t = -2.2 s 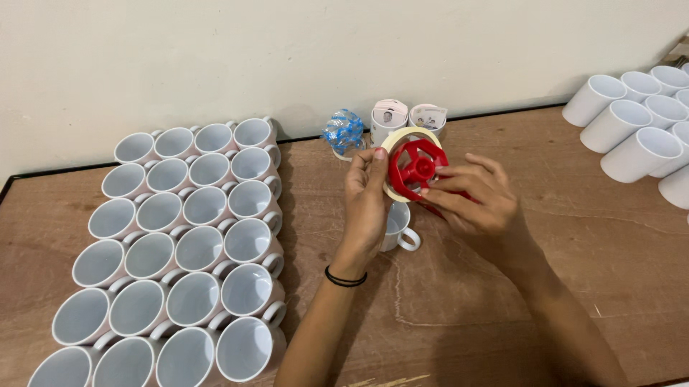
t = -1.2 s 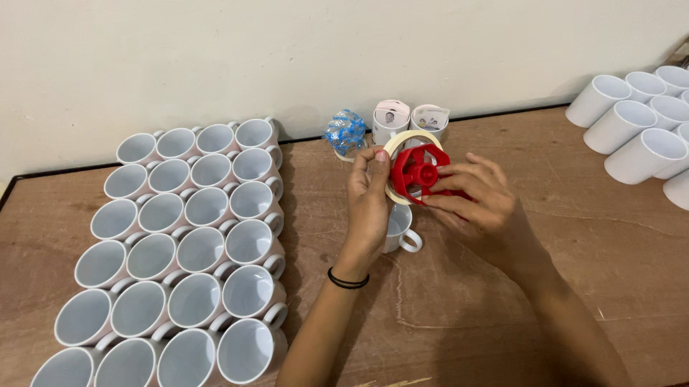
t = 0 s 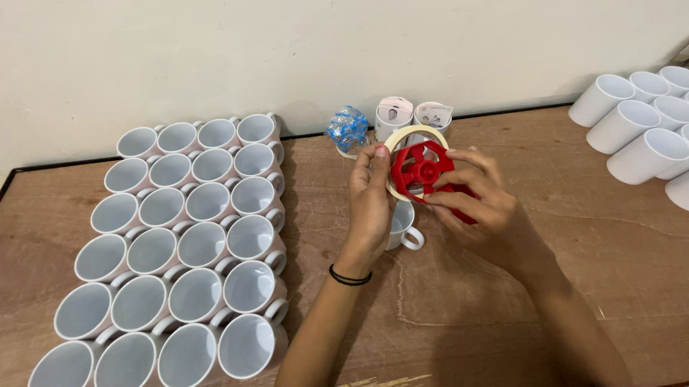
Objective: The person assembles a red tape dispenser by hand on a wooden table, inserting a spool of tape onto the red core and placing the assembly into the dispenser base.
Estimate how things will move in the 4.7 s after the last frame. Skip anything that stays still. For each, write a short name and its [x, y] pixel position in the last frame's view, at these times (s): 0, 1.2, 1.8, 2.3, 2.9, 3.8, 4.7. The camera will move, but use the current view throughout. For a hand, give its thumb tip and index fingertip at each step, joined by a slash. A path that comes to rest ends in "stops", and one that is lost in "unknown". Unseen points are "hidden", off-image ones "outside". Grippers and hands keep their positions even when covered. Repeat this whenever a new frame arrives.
cream masking tape roll: [416, 162] [419, 169] [420, 162] [428, 159] [429, 161] [428, 160] [442, 173]
red plastic spool core: [424, 171] [426, 172] [434, 168] [440, 162] [435, 164] [438, 163] [452, 176]
left hand: [380, 150]/[391, 147] [381, 153]/[395, 151] [403, 154]/[405, 141] [426, 166]/[415, 134] [412, 161]/[411, 140] [416, 158]/[417, 136] [425, 159]/[433, 143]
right hand: [432, 204]/[427, 200] [426, 200]/[431, 197] [424, 195]/[437, 192] [429, 194]/[445, 182] [447, 184]/[459, 176] [450, 182]/[460, 143] [477, 157]/[480, 153]

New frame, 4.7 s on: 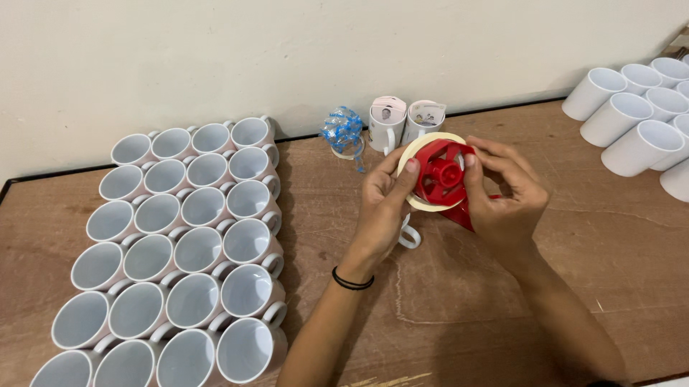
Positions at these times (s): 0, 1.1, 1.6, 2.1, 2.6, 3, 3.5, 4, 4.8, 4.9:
cream masking tape roll: [434, 171] [442, 199] [449, 191] [444, 185] [440, 186] [438, 187] [432, 179] [416, 165] [445, 165] [445, 165]
red plastic spool core: [444, 173] [445, 210] [452, 204] [445, 204] [438, 202] [436, 201] [423, 191] [411, 174] [446, 178] [446, 177]
left hand: [416, 158]/[424, 141] [439, 220]/[438, 202] [444, 200]/[440, 195] [433, 188]/[442, 175] [444, 195]/[442, 175] [430, 182]/[431, 171] [458, 214]/[426, 160] [435, 175]/[396, 139] [425, 175]/[418, 151] [425, 175]/[420, 152]
right hand: [467, 153]/[470, 150] [466, 199]/[457, 195] [468, 191]/[471, 185] [476, 194]/[457, 187] [464, 194]/[456, 192] [469, 210]/[458, 197] [449, 199]/[447, 199] [434, 199]/[432, 167] [472, 172]/[468, 158] [472, 172]/[472, 156]

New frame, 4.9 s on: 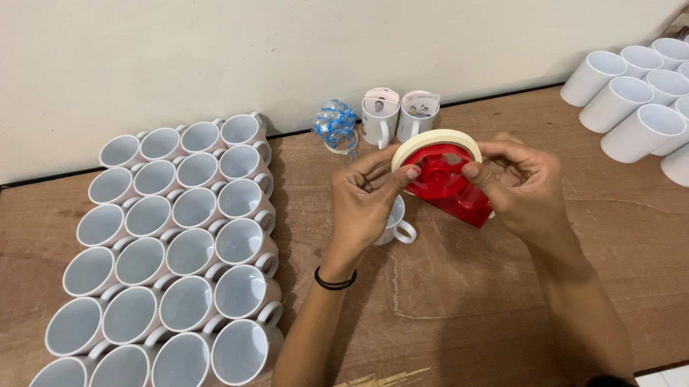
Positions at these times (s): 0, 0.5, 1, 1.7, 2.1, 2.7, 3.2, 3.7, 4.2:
cream masking tape roll: [436, 159] [446, 149] [436, 141] [459, 156] [472, 174] [469, 178] [439, 178] [436, 190] [424, 188]
red plastic spool core: [437, 171] [447, 158] [438, 148] [459, 154] [469, 162] [465, 165] [439, 177] [437, 187] [427, 182]
left hand: [414, 170]/[409, 146] [430, 186]/[413, 140] [420, 168]/[406, 147] [450, 190]/[424, 144] [431, 196]/[448, 186] [418, 190]/[434, 179] [414, 171]/[399, 137] [395, 182]/[425, 159] [407, 181]/[412, 163]
right hand: [464, 165]/[463, 149] [479, 151]/[475, 136] [459, 158]/[461, 140] [472, 154]/[489, 132] [494, 171]/[513, 160] [488, 165]/[510, 165] [467, 210]/[478, 177] [453, 239]/[456, 180] [443, 222]/[457, 199]

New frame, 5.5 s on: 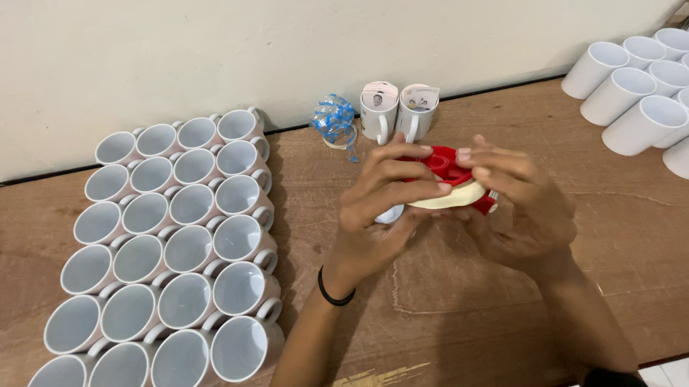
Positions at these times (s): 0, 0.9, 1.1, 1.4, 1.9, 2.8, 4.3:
cream masking tape roll: [444, 188] [456, 200] [454, 201] [457, 205] [453, 195] [445, 180] [467, 208]
red plastic spool core: [446, 171] [454, 186] [453, 187] [455, 191] [454, 184] [442, 189] [472, 213]
left hand: [433, 197]/[447, 189] [462, 212]/[464, 195] [459, 211]/[459, 196] [462, 215]/[457, 201] [451, 196]/[447, 185] [404, 163]/[398, 151] [423, 175]/[433, 207]
right hand: [455, 209]/[477, 175] [480, 202]/[468, 209] [478, 204]/[466, 209] [470, 208]/[472, 206] [462, 198]/[462, 191] [460, 197]/[450, 162] [474, 187]/[451, 186]

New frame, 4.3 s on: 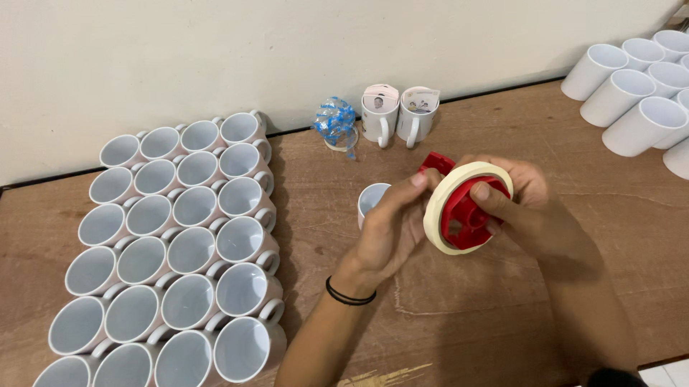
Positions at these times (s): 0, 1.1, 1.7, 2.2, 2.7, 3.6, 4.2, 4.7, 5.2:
cream masking tape roll: [468, 207] [482, 205] [481, 210] [460, 171] [444, 166] [418, 157] stops
red plastic spool core: [473, 213] [482, 210] [486, 216] [451, 171] [435, 167] [418, 155] [418, 157] [418, 155] [416, 162]
left hand: [424, 176]/[434, 207] [455, 196]/[453, 206] [409, 170]/[450, 213] [456, 210]/[451, 183] [453, 204]/[450, 182] [448, 197]/[446, 181] stops
right hand: [474, 187]/[452, 187] [480, 187]/[465, 191] [487, 193]/[471, 206] [481, 176]/[484, 130] [469, 195]/[475, 179] [459, 186]/[468, 180] [457, 190]/[469, 182] [463, 193]/[469, 174] [470, 188]/[477, 180]

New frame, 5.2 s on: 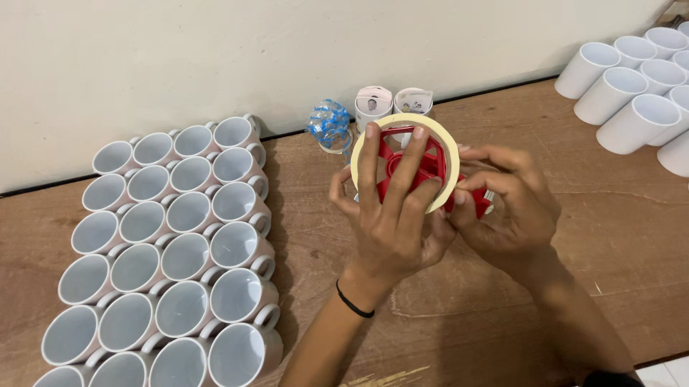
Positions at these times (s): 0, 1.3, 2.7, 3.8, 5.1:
cream masking tape roll: [405, 163] [416, 142] [459, 187] [446, 183] [444, 157]
red plastic spool core: [405, 166] [409, 147] [460, 172] [445, 171] [441, 165]
left hand: [440, 199]/[436, 181] [435, 186]/[437, 169] [436, 223]/[451, 181] [439, 213]/[442, 178] [417, 164]/[417, 139]
right hand: [458, 191]/[466, 182] [464, 199]/[449, 193] [488, 196]/[495, 172] [482, 184]/[484, 175] [466, 177]/[467, 152]

